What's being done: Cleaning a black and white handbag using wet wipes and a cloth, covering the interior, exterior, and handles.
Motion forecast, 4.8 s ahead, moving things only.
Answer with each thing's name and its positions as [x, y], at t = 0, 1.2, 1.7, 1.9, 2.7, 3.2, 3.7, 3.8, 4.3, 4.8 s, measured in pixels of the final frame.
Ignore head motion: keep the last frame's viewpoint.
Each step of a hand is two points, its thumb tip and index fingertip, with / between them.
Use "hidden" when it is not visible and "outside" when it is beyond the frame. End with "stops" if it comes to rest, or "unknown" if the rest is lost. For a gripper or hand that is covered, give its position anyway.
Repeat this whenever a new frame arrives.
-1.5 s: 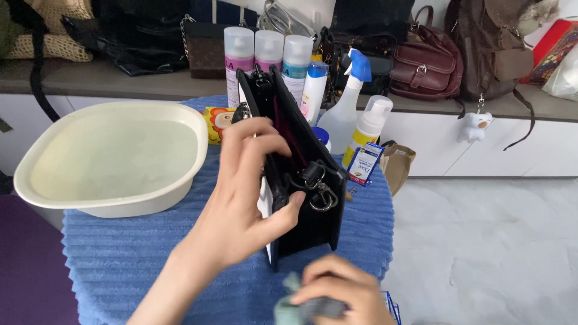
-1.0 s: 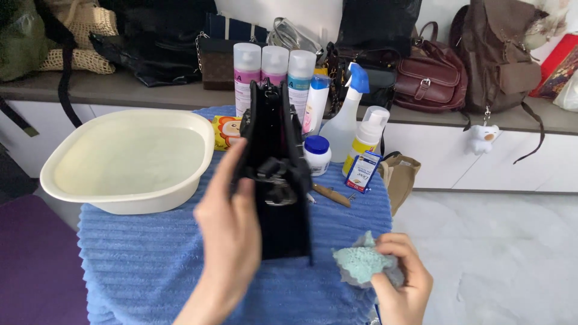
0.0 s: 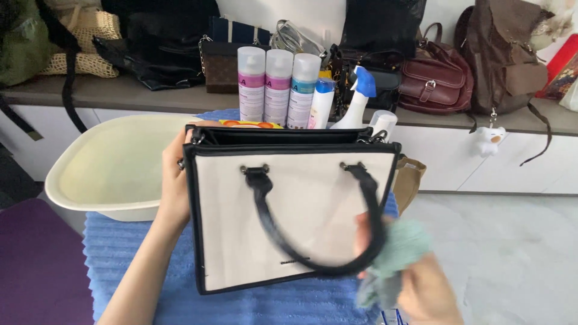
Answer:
black and white handbag: [291, 209] [277, 211] [278, 206] [275, 205] [276, 203] [278, 204] [279, 204] [278, 205] [280, 202] [284, 204]
green and grey cloth: [393, 260] [274, 177] [286, 219] [296, 166] [231, 196] [214, 237] [194, 214] [218, 239] [356, 171] [260, 274]
left hand: [194, 131]/[221, 133] [211, 181]/[209, 155] [195, 153]/[207, 148] [188, 147]/[204, 146] [172, 139]/[205, 141] [172, 141]/[207, 144] [171, 145]/[205, 145] [179, 150]/[206, 145] [218, 165]/[208, 145] [221, 167]/[210, 149]
right hand: [388, 250]/[358, 218] [277, 215]/[268, 184] [313, 235]/[292, 223] [315, 196]/[300, 169] [251, 228]/[231, 203] [233, 251]/[212, 244] [213, 232]/[192, 215] [237, 251]/[216, 239] [356, 196]/[350, 176] [272, 288]/[259, 272]

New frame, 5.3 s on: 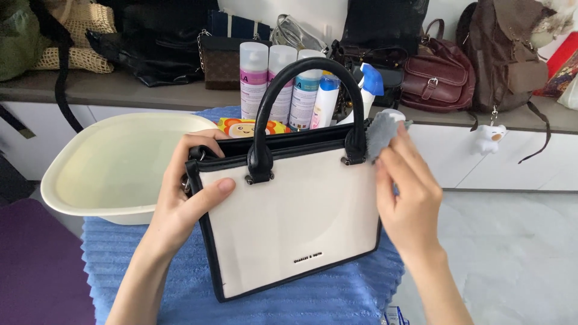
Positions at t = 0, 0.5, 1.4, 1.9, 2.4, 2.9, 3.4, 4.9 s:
black and white handbag: [294, 212] [297, 212] [295, 217] [293, 221] [302, 227] [300, 224] [300, 225] [295, 199]
green and grey cloth: [383, 133] [300, 254] [313, 202] [364, 191] [356, 242] [463, 169] [376, 220] [337, 205]
left hand: [231, 180]/[219, 158] [232, 175]/[220, 155] [231, 189]/[220, 165] [235, 201]/[224, 174] [238, 210]/[227, 182] [236, 212]/[227, 184] [235, 213]/[226, 184] [229, 139]/[221, 127]
right hand: [389, 161]/[381, 169] [303, 284]/[289, 259] [324, 221]/[311, 205] [377, 216]/[416, 138] [374, 256]/[374, 251] [475, 195]/[489, 178] [372, 230]/[377, 238] [341, 223]/[334, 206]

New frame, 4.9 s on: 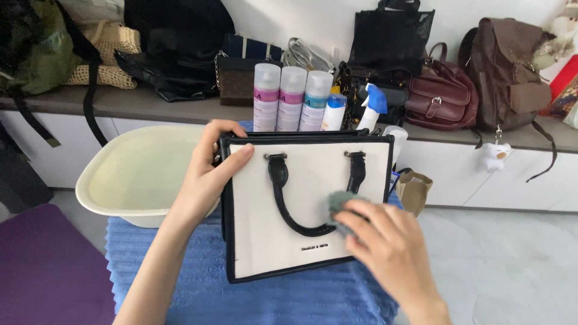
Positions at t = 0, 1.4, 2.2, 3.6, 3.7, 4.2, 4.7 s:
green and grey cloth: [343, 211] [293, 214] [297, 216] [394, 227] [415, 192] [354, 190] [322, 220]
right hand: [346, 228]/[341, 212] [292, 229]/[306, 215] [315, 238]/[298, 215] [388, 225]/[390, 219] [409, 198]/[413, 192] [348, 216]/[351, 202] [334, 242]/[320, 242]

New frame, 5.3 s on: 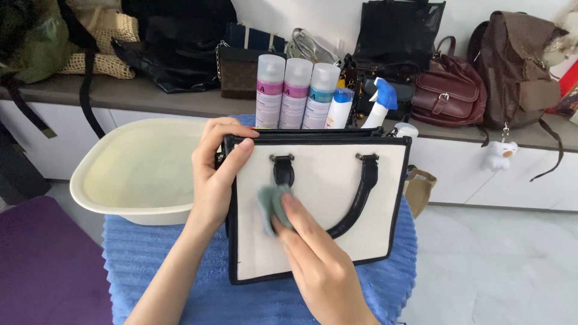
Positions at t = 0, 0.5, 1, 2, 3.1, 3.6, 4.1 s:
green and grey cloth: [275, 208] [309, 184] [285, 207] [290, 221] [376, 206] [262, 260] [245, 195]
left hand: [247, 140]/[253, 137] [249, 143]/[255, 139] [247, 141]/[253, 139] [248, 143]/[254, 139] [242, 138]/[249, 136] [234, 137]/[252, 141] [212, 135]/[250, 139]
right hand: [283, 235]/[276, 219] [295, 195]/[324, 177] [275, 233]/[297, 213] [270, 216]/[304, 223] [373, 231]/[367, 201] [276, 271]/[255, 250] [233, 234]/[223, 189]

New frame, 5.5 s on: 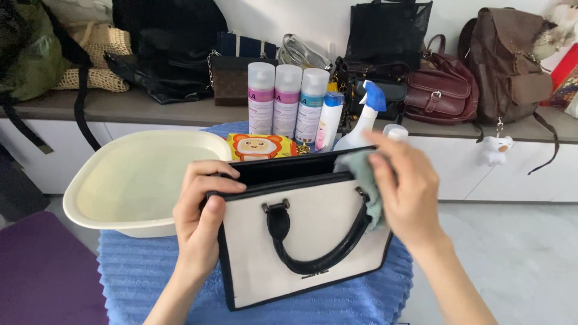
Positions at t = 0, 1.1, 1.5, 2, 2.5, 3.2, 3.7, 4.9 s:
black and white handbag: [303, 227] [309, 231] [306, 229] [310, 226] [306, 228] [303, 235] [299, 239] [347, 209]
green and grey cloth: [363, 181] [279, 199] [363, 231] [368, 229] [373, 226] [331, 200] [279, 211] hidden
left hand: [214, 195]/[240, 191] [212, 214]/[209, 200] [211, 213]/[212, 202] [206, 219]/[211, 206] [207, 216]/[213, 203] [214, 215]/[214, 204] [211, 214]/[216, 209] [279, 192]/[250, 160]
right hand: [377, 155]/[367, 139] [285, 207]/[276, 193] [368, 187]/[359, 189] [222, 234]/[211, 206] [378, 196]/[361, 177] [303, 175]/[286, 169] [258, 177]/[244, 176] [412, 192]/[412, 183]

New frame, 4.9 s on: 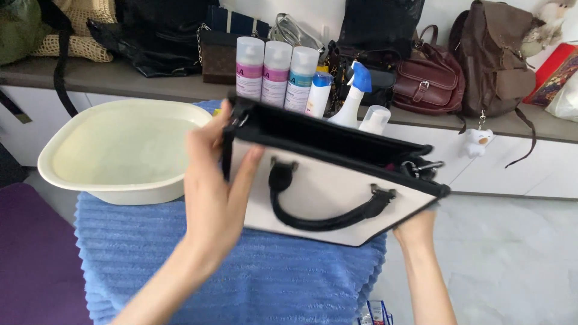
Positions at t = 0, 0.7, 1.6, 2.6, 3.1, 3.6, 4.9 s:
black and white handbag: [323, 176] [290, 169] [303, 170] [307, 184] [313, 196] [309, 205] [307, 201]
green and grey cloth: hidden [318, 226] [344, 237] [324, 247] [323, 244] stops
left hand: [254, 149]/[227, 117] [248, 95]/[257, 77] [302, 217]/[316, 181] [318, 251]/[314, 182] [308, 269]/[312, 203] [281, 252]/[296, 197] [263, 218]/[277, 163]
right hand: [389, 167]/[389, 158] [333, 202]/[345, 187] [376, 218]/[388, 189] [336, 244]/[336, 239] [328, 239]/[330, 239] [331, 242]/[334, 258] [332, 239]/[329, 252]

